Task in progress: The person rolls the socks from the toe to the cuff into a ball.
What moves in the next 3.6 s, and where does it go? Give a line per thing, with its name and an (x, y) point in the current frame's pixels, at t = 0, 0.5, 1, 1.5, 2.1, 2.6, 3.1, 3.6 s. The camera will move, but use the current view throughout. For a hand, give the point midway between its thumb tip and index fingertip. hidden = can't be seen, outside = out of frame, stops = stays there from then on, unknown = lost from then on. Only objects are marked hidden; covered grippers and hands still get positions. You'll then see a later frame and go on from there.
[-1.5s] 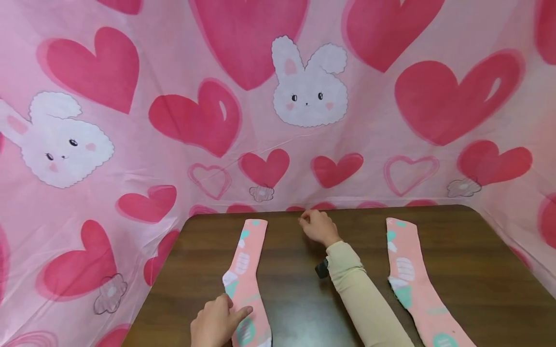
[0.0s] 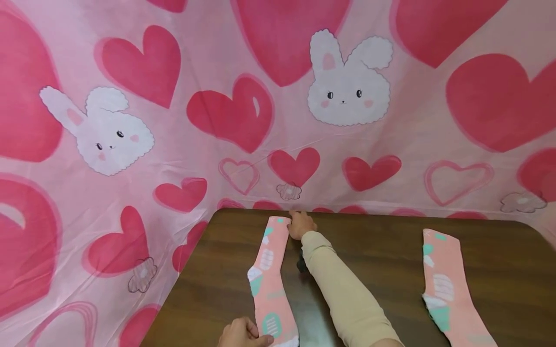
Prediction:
pink sock with mint and white pattern: (269, 280) (268, 279) (274, 279) (292, 275) (335, 277) (351, 280) stops
left hand: (262, 343) (259, 336) (268, 336) (288, 330) (335, 328) (355, 337) (359, 346) outside
right hand: (287, 223) (287, 219) (288, 214) (305, 209) (343, 206) (357, 209) (354, 214) (354, 216)

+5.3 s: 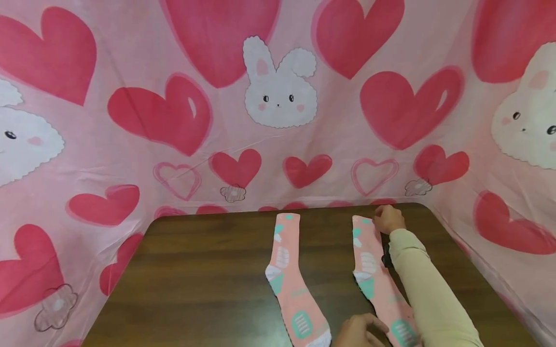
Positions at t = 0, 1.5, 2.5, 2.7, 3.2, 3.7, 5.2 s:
pink sock with mint and white pattern: (375, 278) (378, 277) (377, 273) (373, 271) (357, 270) (331, 268) (289, 272)
left hand: outside (405, 333) (386, 317) (383, 318) (361, 309) (334, 310) (289, 317)
right hand: (378, 217) (379, 221) (385, 213) (382, 213) (368, 211) (340, 209) (296, 214)

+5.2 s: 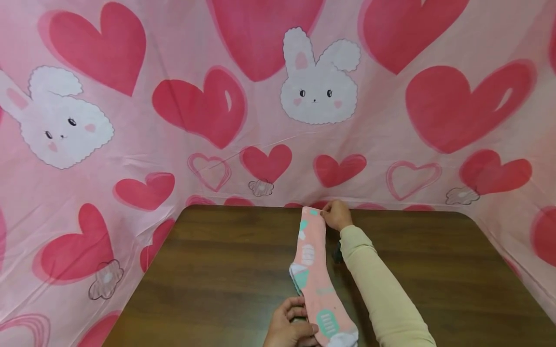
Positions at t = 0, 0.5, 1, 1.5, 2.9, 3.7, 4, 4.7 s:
left hand: (313, 320) (314, 318) (304, 302) (321, 293) outside (323, 326) (320, 320) (326, 335)
right hand: (323, 214) (323, 217) (331, 210) (346, 256) outside (337, 318) (330, 313) (329, 323)

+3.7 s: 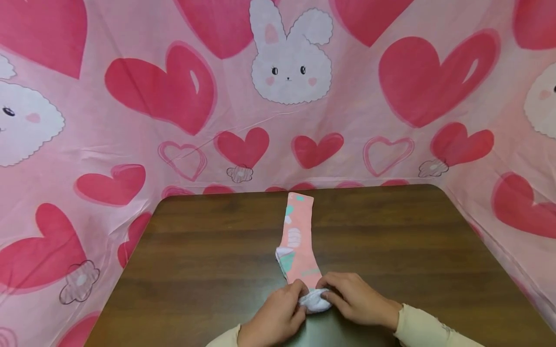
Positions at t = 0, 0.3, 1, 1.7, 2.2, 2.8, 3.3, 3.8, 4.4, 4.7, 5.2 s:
pink sock with mint and white pattern: (314, 302) (311, 301) (311, 300) (313, 303) (310, 302) (305, 293) (308, 290) (307, 287) stops
left hand: (307, 307) (304, 301) (310, 315) (307, 324) (303, 310) (302, 288) (304, 291) (302, 301) (299, 294) (300, 292) (299, 283)
right hand: (320, 299) (314, 294) (313, 303) (317, 313) (319, 307) (310, 287) (310, 282) (313, 295) (315, 294) (313, 291) (316, 284)

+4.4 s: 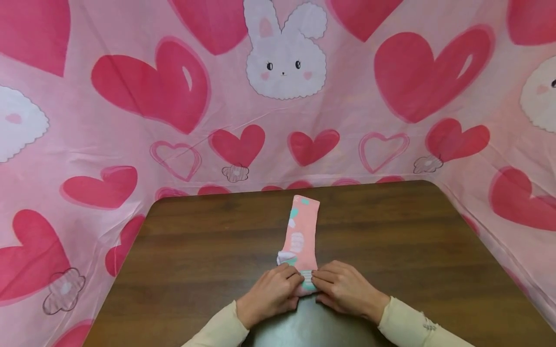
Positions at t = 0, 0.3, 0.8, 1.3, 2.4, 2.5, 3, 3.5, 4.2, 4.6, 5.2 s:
left hand: (299, 294) (300, 292) (299, 283) (296, 275) (296, 295) (296, 293) (299, 287) (301, 283) (302, 275) (305, 281) (303, 279)
right hand: (315, 294) (314, 291) (316, 283) (311, 276) (313, 296) (313, 297) (316, 289) (319, 281) (316, 272) (316, 279) (316, 278)

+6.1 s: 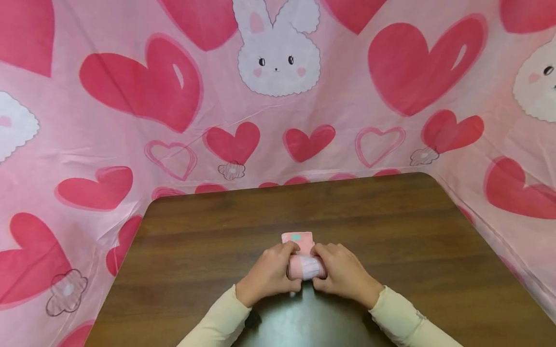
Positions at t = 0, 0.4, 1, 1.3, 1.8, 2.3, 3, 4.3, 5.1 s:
pink sock with mint and white pattern: (306, 267) (305, 268) (303, 271) (303, 268) (303, 270) (308, 265) (306, 264) (319, 239) (327, 243)
pink sock with mint and white pattern: (301, 255) (304, 265) (303, 270) (303, 267) (303, 269) (308, 264) (306, 263) (319, 236) (328, 240)
left hand: (298, 270) (297, 267) (298, 264) (301, 275) (300, 283) (301, 270) (302, 260) (312, 235) (313, 242)
right hand: (315, 272) (313, 270) (309, 262) (309, 275) (310, 279) (312, 267) (318, 247) (320, 235) (329, 244)

